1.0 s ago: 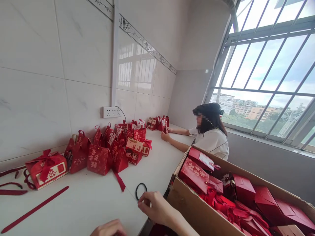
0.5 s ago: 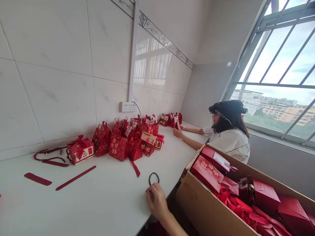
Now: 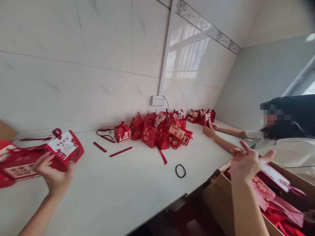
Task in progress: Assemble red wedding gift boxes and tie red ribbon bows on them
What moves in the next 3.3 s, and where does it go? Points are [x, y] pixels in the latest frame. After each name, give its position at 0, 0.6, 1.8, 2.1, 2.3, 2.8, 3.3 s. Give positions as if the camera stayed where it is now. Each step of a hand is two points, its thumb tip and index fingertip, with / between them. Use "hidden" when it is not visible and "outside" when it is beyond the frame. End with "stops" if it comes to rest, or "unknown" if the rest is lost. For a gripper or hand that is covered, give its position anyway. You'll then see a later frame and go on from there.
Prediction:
red gift box with white wedding-couple panel and ribbon loop: [67, 150] [61, 155] [196, 184] [194, 187] stops
left hand: [68, 155]/[53, 152] [58, 148]/[46, 146] [197, 167]/[194, 163] [196, 165]/[193, 167] [194, 163]/[191, 166] [189, 160]/[186, 165] [190, 161]/[188, 165]
right hand: [242, 146]/[253, 139] [170, 182]/[168, 184] [199, 156]/[200, 165] [198, 156]/[198, 165] [196, 156]/[195, 162] [196, 161]/[191, 157] [196, 163]/[192, 159]

